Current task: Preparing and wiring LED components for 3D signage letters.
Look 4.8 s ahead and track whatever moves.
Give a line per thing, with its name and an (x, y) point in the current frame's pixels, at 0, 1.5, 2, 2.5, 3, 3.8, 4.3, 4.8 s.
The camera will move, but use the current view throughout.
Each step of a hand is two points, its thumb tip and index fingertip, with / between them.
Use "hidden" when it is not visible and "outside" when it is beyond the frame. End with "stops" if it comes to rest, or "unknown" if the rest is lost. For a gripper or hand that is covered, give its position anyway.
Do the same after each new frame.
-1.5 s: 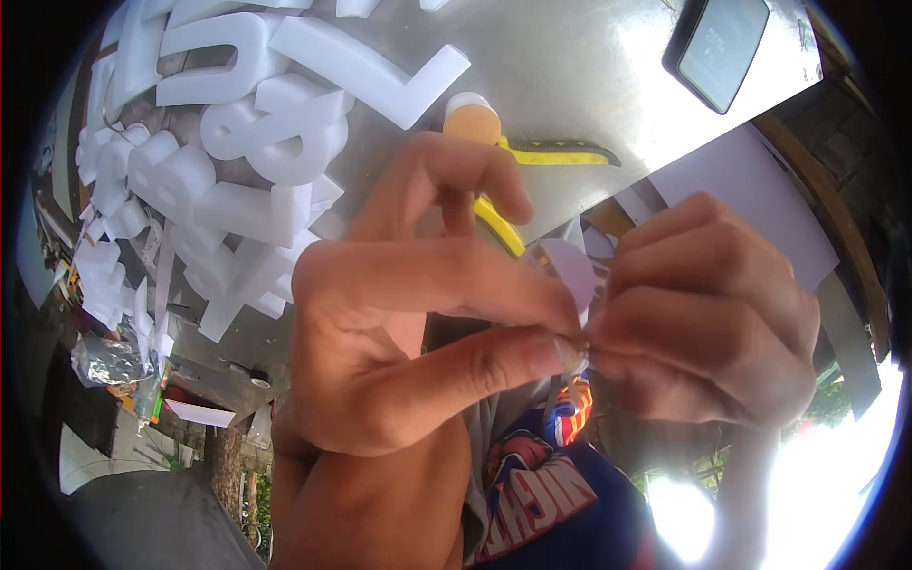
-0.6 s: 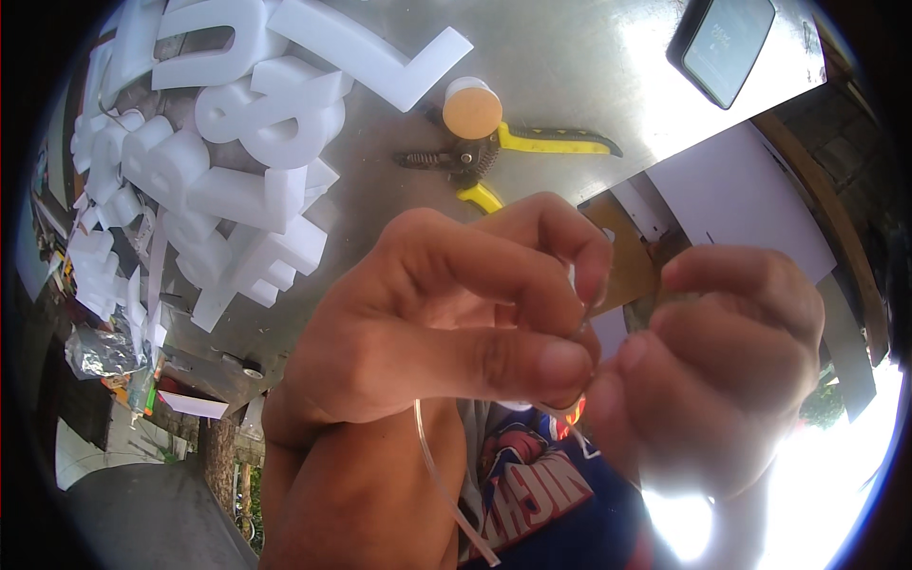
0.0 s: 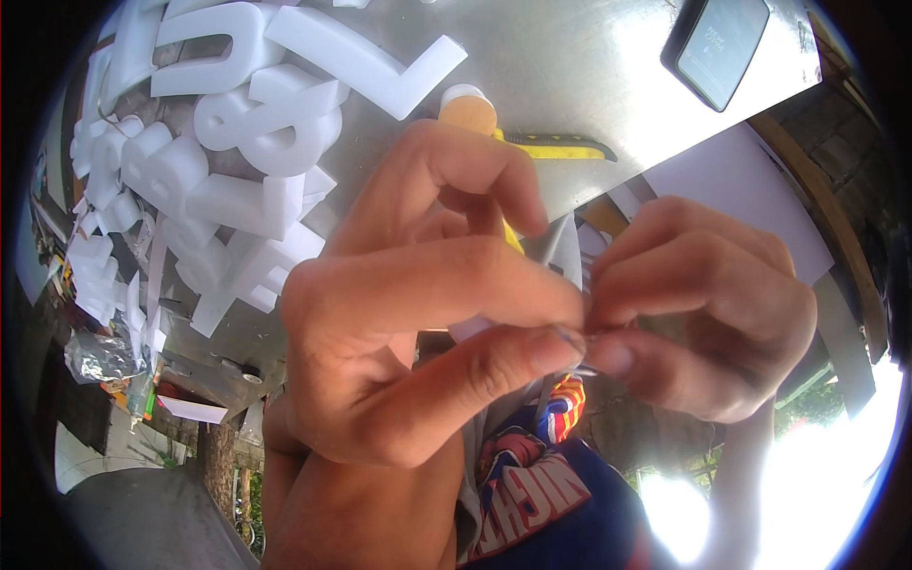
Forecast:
clear two-core wire: (577, 342) (502, 350) (500, 318) (558, 348) (461, 354) (514, 233) (440, 188) (379, 232)
small white disc with LED leads: (473, 329) (630, 348) (612, 349) (593, 349) (575, 349) (618, 352) (596, 301) (453, 309)
left hand: (557, 382)/(552, 329) (564, 400)/(569, 361) (546, 374)/(548, 338) (521, 376)/(527, 334) (519, 431)/(539, 389) (584, 353)/(547, 218) (543, 323)/(471, 115) (487, 321)/(338, 106)
right hand: (598, 364)/(609, 315) (595, 362)/(627, 385) (632, 368)/(615, 325) (549, 386)/(573, 331) (556, 396)/(584, 400) (540, 327)/(596, 291) (566, 281)/(610, 208) (587, 282)/(519, 248)

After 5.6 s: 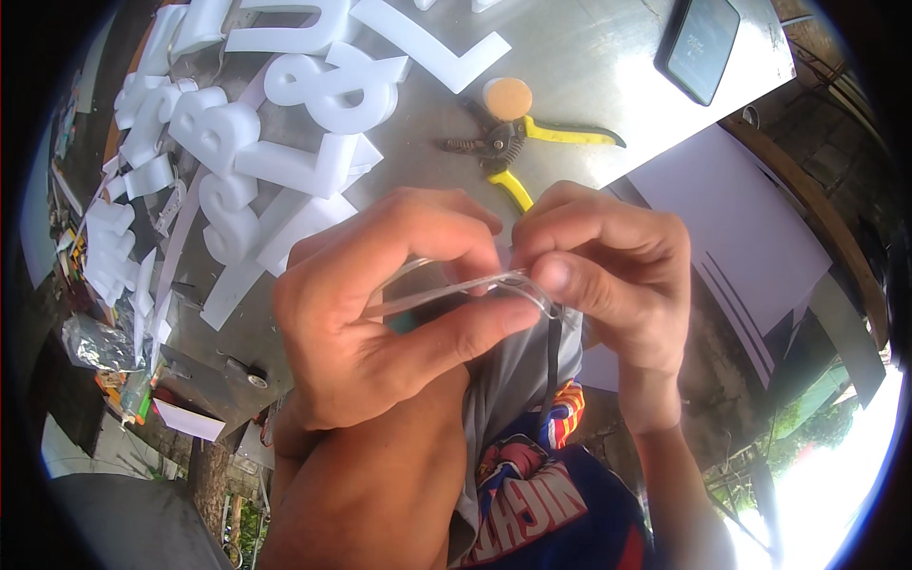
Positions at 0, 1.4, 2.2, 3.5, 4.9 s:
clear two-core wire: (425, 296) (372, 310) (404, 288) (445, 235) (362, 280)
small white disc with LED leads: (502, 265) hidden (583, 283) (609, 229) (549, 229)
left hand: (509, 303)/(485, 242) (422, 305)/(422, 286) (445, 272)/(452, 252) (497, 239)/(501, 203) (439, 244)/(445, 214)
right hand: (547, 275)/(529, 260) (498, 318)/(505, 290) (519, 272)/(532, 244) (563, 258)/(561, 214) (549, 245)/(531, 178)

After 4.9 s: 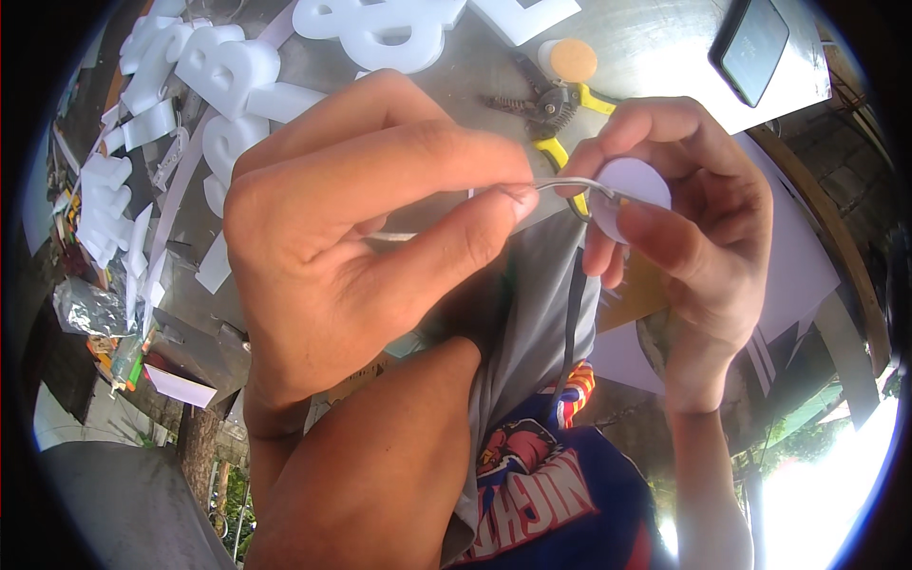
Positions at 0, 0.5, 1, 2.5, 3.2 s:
clear two-core wire: (399, 237) (535, 175) (422, 238) (453, 224) (397, 231)
small white disc with LED leads: (630, 197) (626, 187) (626, 193) (557, 154) (436, 199)
left hand: (497, 201)/(512, 164) (489, 191)/(505, 160) (495, 192)/(508, 169) (440, 143)/(447, 118) (384, 203)/(379, 194)
right hand: (635, 213)/(608, 139) (575, 186)/(579, 145) (577, 186)/(587, 132) (508, 135)/(538, 111) (396, 192)/(421, 180)

